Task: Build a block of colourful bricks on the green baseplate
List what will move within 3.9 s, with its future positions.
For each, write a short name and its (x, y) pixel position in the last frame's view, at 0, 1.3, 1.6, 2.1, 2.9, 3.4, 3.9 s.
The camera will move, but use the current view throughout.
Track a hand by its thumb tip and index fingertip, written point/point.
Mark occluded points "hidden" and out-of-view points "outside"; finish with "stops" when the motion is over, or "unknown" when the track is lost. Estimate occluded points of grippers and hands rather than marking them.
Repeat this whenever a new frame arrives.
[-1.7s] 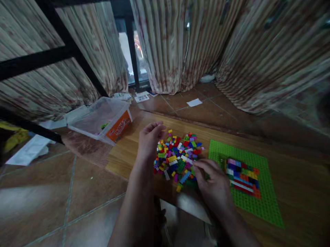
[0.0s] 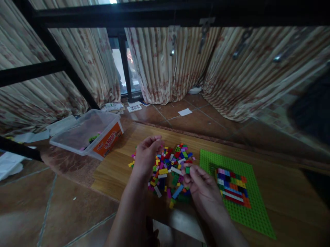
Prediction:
left hand: (165, 140)/(163, 139) (223, 178)/(227, 171) (222, 179)/(225, 170) (223, 180)/(225, 172) stops
right hand: (191, 168)/(184, 167) (261, 184)/(251, 180) (259, 183)/(249, 180) (249, 182)/(244, 180) (249, 183)/(243, 181) (248, 181)/(242, 180) (254, 179)/(248, 178)

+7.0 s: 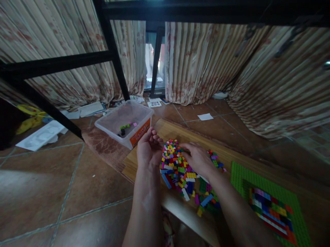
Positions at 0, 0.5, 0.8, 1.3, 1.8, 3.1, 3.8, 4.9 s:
left hand: (153, 130)/(152, 128) (156, 130)/(155, 128) (176, 134)/(176, 131) (263, 185)/(257, 179) (262, 197)/(261, 191) (263, 202)/(266, 201) (214, 146)/(207, 141) (218, 149)/(211, 146)
right hand: (183, 152)/(178, 147) (219, 176)/(216, 169) (314, 218)/(316, 214) (303, 217)/(291, 207) (298, 211)/(287, 205) (302, 208)/(296, 209) (246, 207)/(239, 201) (211, 180)/(208, 182)

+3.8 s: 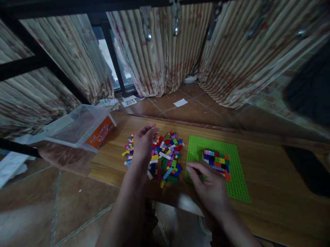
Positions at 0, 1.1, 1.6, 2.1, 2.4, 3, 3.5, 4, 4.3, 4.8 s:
long white brick: (165, 156) (163, 155) (202, 157) (212, 160) (214, 161) (221, 163) stops
left hand: (158, 129)/(156, 126) (161, 130)/(159, 129) (197, 155)/(202, 155) (205, 160)/(210, 161) (204, 160)/(208, 161) (213, 162)/(215, 163) (214, 161)/(215, 162) (215, 162)/(218, 164) stops
right hand: (189, 169)/(185, 166) (166, 158)/(164, 160) (208, 162)/(203, 159) (220, 163)/(214, 163) (226, 162)/(221, 161) (240, 159)/(234, 160) (232, 160)/(226, 161) (232, 160)/(226, 160) (228, 160)/(226, 159) (227, 160)/(225, 159)

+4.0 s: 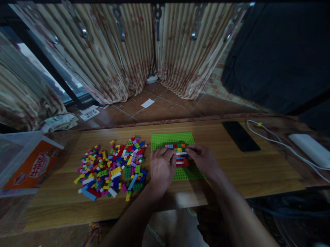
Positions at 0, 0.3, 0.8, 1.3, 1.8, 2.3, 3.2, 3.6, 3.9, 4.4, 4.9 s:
short white brick: (116, 175) (116, 175) (116, 175) (116, 175) (116, 175) (116, 175) (116, 175) (116, 175) (116, 175) (116, 177) (144, 157)
left hand: (174, 155)/(177, 156) (173, 155)/(176, 157) (174, 157)/(175, 158) (174, 159)/(175, 160) (136, 140)/(139, 139) (99, 140)/(101, 139) (88, 142)/(90, 141) (88, 143)/(89, 141) (86, 143)/(90, 142) (90, 143)/(92, 142) (142, 153)/(147, 153)
right hand: (186, 149)/(184, 150) (184, 150)/(184, 149) (183, 150)/(184, 149) (183, 150)/(184, 150) (193, 140)/(191, 145) (138, 189)/(131, 186) (128, 178)/(122, 177) (120, 177)/(115, 178) (121, 177)/(116, 178) (120, 177)/(117, 178) (147, 159)/(144, 158)

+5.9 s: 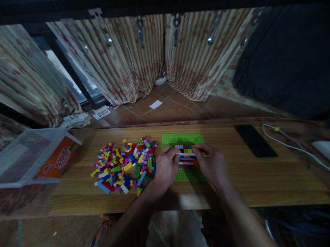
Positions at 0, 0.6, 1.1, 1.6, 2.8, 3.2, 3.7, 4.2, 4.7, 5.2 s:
left hand: (178, 155)/(183, 155) (177, 155)/(177, 153) (177, 155)/(177, 151) (175, 152)/(178, 150) (174, 150)/(176, 148) (177, 150)/(176, 146) (178, 150)/(181, 148) (179, 152)/(180, 150) (174, 149)/(174, 144) (144, 138)/(146, 135)
right hand: (196, 148)/(193, 149) (183, 150)/(194, 142) (183, 150)/(193, 144) (186, 148)/(193, 144) (198, 143)/(193, 142) (194, 145)/(192, 143) (190, 149)/(191, 146) (188, 151)/(188, 151) (187, 150)/(188, 149) (166, 163)/(165, 163)

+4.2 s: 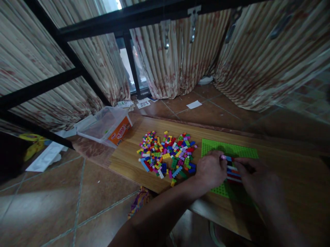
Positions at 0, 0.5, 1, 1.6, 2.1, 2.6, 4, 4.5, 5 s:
small red-orange brick: hidden hidden hidden hidden (185, 168) hidden hidden (223, 164) (224, 164)
left hand: (225, 159)/(225, 158) (221, 155)/(220, 150) (191, 133)/(193, 131) (178, 130)/(180, 128) (181, 131)/(182, 129) (179, 130)/(181, 129) (217, 159)/(223, 159) (217, 164)/(225, 165) (217, 164)/(226, 165)
right hand: (237, 162)/(235, 163) (239, 162)/(237, 161) (210, 166)/(207, 165) (194, 172)/(190, 170) (189, 170)/(184, 169) (185, 168)/(181, 169) (233, 168)/(226, 165) (228, 168)/(220, 161) (228, 168)/(221, 161)

